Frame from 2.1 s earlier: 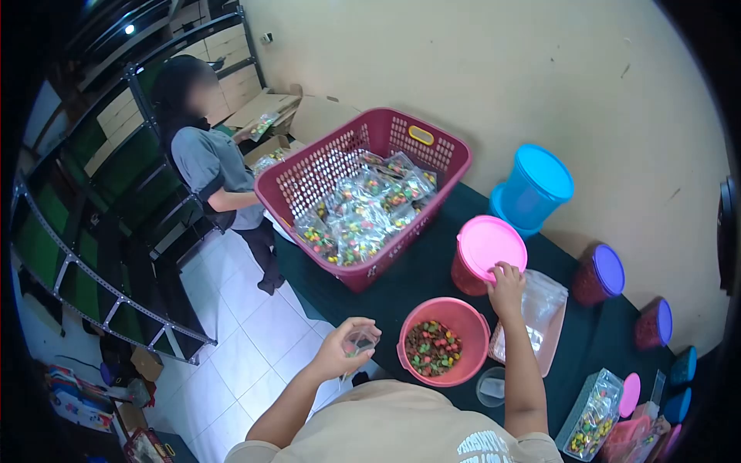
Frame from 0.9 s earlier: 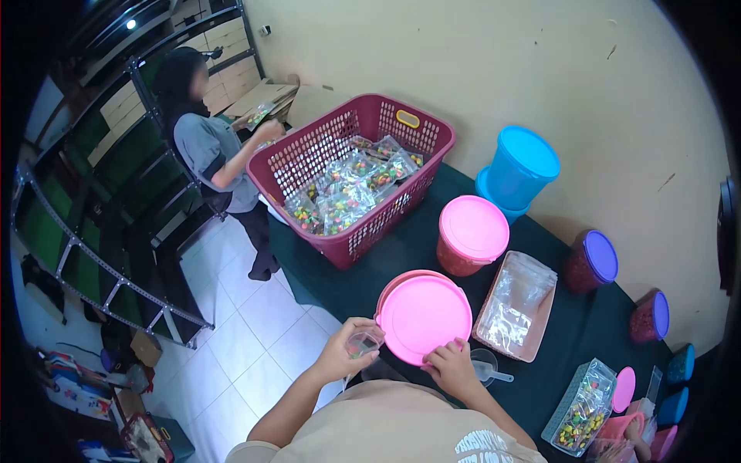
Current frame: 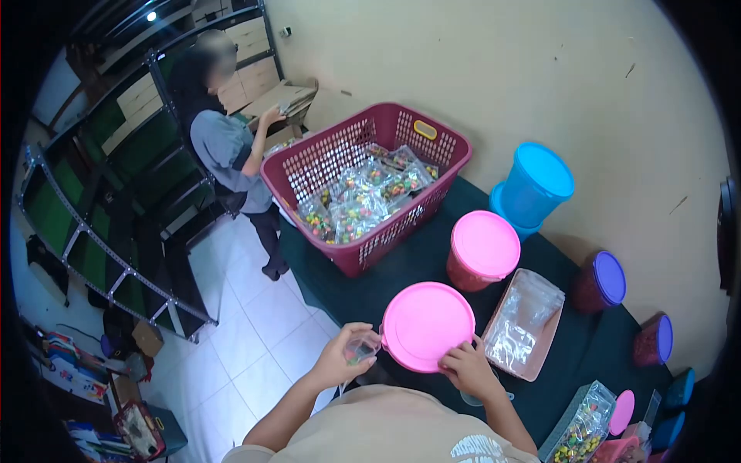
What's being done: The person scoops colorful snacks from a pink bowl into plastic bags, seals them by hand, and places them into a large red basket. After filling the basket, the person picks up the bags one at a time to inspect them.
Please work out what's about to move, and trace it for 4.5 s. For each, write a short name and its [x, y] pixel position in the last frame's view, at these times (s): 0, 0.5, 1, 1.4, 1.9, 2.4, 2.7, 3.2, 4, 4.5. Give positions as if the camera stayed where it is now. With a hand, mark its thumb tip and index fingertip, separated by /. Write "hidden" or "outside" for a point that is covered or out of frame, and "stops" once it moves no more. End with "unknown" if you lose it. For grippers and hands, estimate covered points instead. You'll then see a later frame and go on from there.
pink round lid: [428, 326] [437, 313] [442, 300] stops
clear zip snack bag: [360, 348] [374, 308] [369, 300] [345, 300] [340, 303] [375, 326] [389, 333] [376, 321] [366, 320] [325, 162]
left hand: [376, 361]/[371, 328] [382, 325]/[375, 291] [356, 305]/[376, 293] [334, 295]/[343, 280] [330, 295]/[336, 290] [375, 313]/[377, 308] [389, 318]/[389, 312] [373, 312]/[371, 306] [349, 305]/[343, 305] [305, 149]/[312, 149]
right hand: [444, 371]/[443, 366] [432, 359]/[445, 347] [375, 310]/[400, 296] [352, 305]/[358, 301] [342, 306]/[350, 298] [381, 315]/[384, 312] [398, 322]/[400, 319] [385, 314]/[384, 308] [392, 305]/[394, 299] [348, 138]/[356, 142]

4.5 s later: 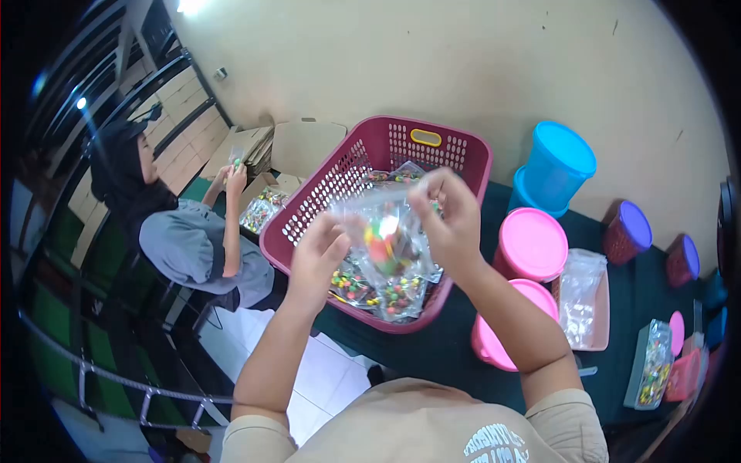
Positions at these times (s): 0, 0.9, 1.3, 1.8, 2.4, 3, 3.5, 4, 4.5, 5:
clear zip snack bag: [383, 240] [408, 193] [418, 202] [428, 198] [418, 205] [411, 209] [430, 211] [430, 211] hidden hidden
left hand: [351, 232]/[353, 224] [373, 203]/[383, 200] [378, 190]/[384, 199] [378, 187]/[379, 194] [379, 194]/[382, 200] [377, 191]/[381, 197] [372, 181]/[369, 160] [338, 166]/[346, 143] [395, 347]/[403, 340] [468, 392]/[475, 383]
right hand: [408, 196]/[420, 199] [380, 206]/[383, 208] [381, 200]/[381, 207] [392, 195]/[397, 199] [388, 194]/[389, 195] [384, 201]/[391, 199] [408, 188]/[437, 181] [406, 372]/[410, 362] [560, 336]/[577, 322] [567, 326]/[574, 319]

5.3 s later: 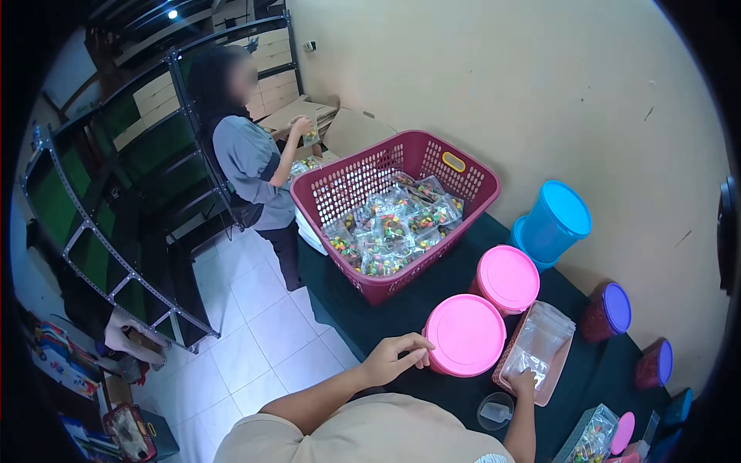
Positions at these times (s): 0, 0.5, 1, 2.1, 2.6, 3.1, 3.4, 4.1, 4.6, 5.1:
pink round lid: [465, 335] [465, 335] [465, 335] [465, 335] [465, 335] [465, 335] [465, 335] [478, 323] [514, 275] [512, 278]
clear zip snack bag: [524, 366] [567, 363] [453, 379] [438, 383] [440, 386] [426, 369] [411, 344] [393, 311] [395, 331] [404, 328]
left hand: [424, 352]/[433, 349] [433, 368]/[439, 348] [458, 405]/[468, 346] [443, 407]/[470, 368] [450, 409]/[465, 376] [435, 393]/[452, 362] [412, 365]/[428, 335] [396, 328]/[410, 288] [393, 348]/[417, 316] [418, 331]/[414, 308]
right hand: [503, 377]/[528, 372] [554, 367]/[551, 366] [443, 398]/[446, 377] [447, 399]/[442, 393] [453, 398]/[446, 394] [446, 380]/[444, 384] [433, 362]/[438, 360] [454, 355]/[459, 353] [498, 298]/[502, 293] [509, 422]/[531, 417]

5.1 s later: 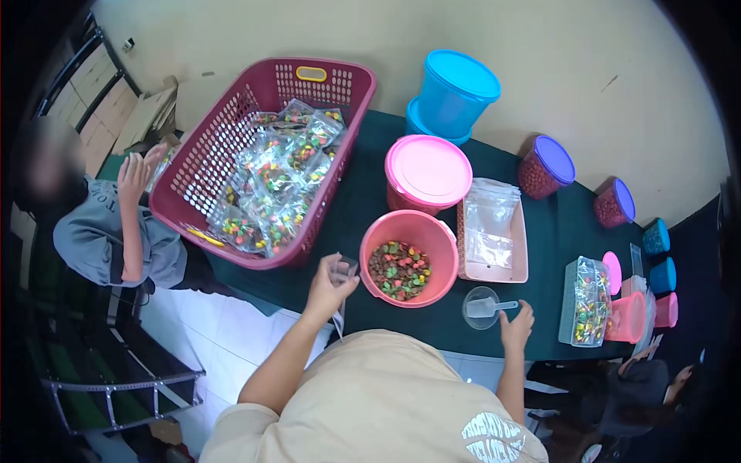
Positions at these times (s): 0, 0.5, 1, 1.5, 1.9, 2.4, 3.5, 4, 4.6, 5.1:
clear zip snack bag: [340, 284] [372, 294] [399, 282] [411, 293] [412, 296] [391, 299] [408, 312] [417, 311] [416, 313] [431, 314]
pink snack bowl: [409, 258] [436, 269] [460, 281] [465, 287] [464, 289] [446, 288] [421, 276] stops
translucent plastic scoop: [489, 307] [483, 307] [473, 281] [450, 273] [431, 296] [435, 292] [465, 281] [468, 293] [464, 291] [464, 298]
left hand: [358, 280]/[339, 255] [385, 281]/[376, 263] [414, 289]/[407, 266] [425, 299]/[418, 275] [431, 301]/[418, 278] [410, 305]/[395, 283] [423, 327]/[413, 277] [433, 327]/[429, 278] [434, 330]/[431, 280] [447, 329]/[452, 285]
right hand: [501, 315]/[521, 301] [503, 305]/[506, 305] [492, 304]/[496, 295] [462, 288]/[467, 284] [448, 299]/[446, 300] [474, 290]/[467, 294] [508, 267]/[497, 275] [514, 274]/[502, 281] [507, 273]/[500, 279] [493, 279]/[489, 286]

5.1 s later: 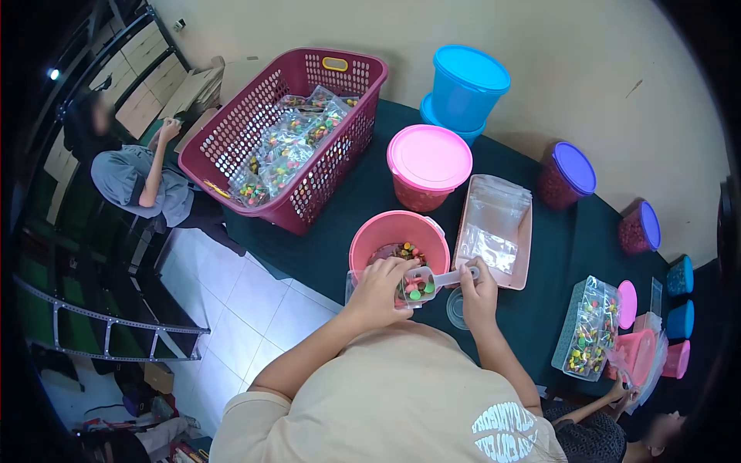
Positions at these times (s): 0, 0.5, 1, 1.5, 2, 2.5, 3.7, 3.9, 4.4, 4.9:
clear zip snack bag: [391, 288] [377, 298] [347, 279] [337, 262] [360, 254] [373, 269] [349, 260] [342, 252] [344, 243] [342, 260]
pink snack bowl: [399, 255] [399, 255] [399, 255] [399, 255] [397, 259] [413, 280] [403, 264] [395, 260] stops
translucent plastic scoop: [433, 281] [402, 287] [348, 276] [357, 247] [386, 280] [398, 274] [397, 262] [407, 258] [403, 253] [412, 270]
left hand: [407, 309]/[417, 262] [379, 319]/[417, 293] [345, 303]/[380, 287] [327, 276]/[350, 268] [362, 257]/[358, 234] [381, 279]/[382, 253] [362, 274]/[359, 242] [352, 266]/[349, 236] [353, 265]/[355, 219] [377, 290]/[390, 244]
right hand: [462, 265]/[458, 272] [425, 289]/[425, 275] [345, 277]/[350, 265] [404, 254]/[421, 259] [397, 284]/[403, 281] [398, 292]/[401, 285] [432, 271]/[435, 269] [443, 266]/[444, 264] [447, 258]/[451, 257] [451, 268]/[454, 265]

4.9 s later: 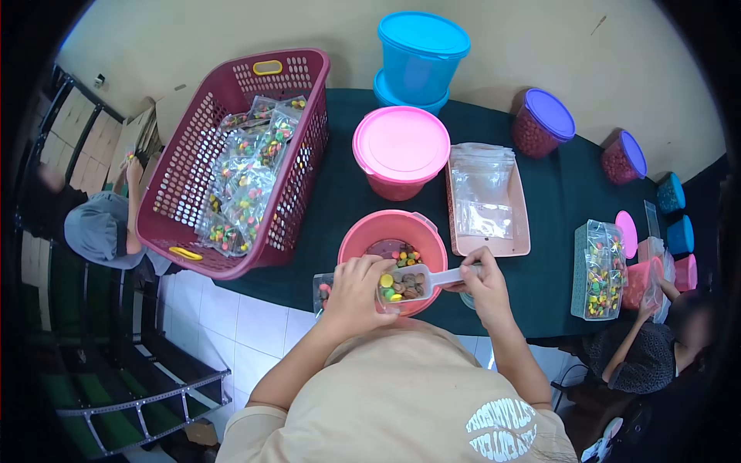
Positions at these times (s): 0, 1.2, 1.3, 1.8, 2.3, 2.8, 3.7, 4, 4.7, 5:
pink round lid: [402, 144] [402, 144] [402, 144] [402, 144] [402, 144] [397, 182] [382, 257] [378, 256] [364, 265] [364, 265]
clear zip snack bag: [345, 294] [376, 286] [365, 279] [338, 276] [322, 285] [311, 338] [303, 315] [290, 302] [280, 300] [330, 303]
translucent plastic scoop: [421, 281] [463, 243] [464, 237] [501, 292] [483, 292] stops
left hand: [391, 311]/[391, 263] [378, 237]/[399, 242] [357, 231]/[382, 233] [314, 231]/[340, 224] [292, 253]/[304, 237] [261, 334]/[263, 308] [294, 309]/[288, 272] [291, 285]/[293, 261] [272, 293]/[300, 278] [318, 315]/[321, 279]
right hand: [461, 268]/[464, 263] [500, 221]/[501, 212] [499, 232]/[502, 225] [530, 290]/[534, 288] [512, 249]/[526, 240] [406, 230]/[402, 217] [399, 323]/[403, 305] [375, 320]/[383, 304] [324, 326]/[354, 290] [338, 309]/[349, 294]

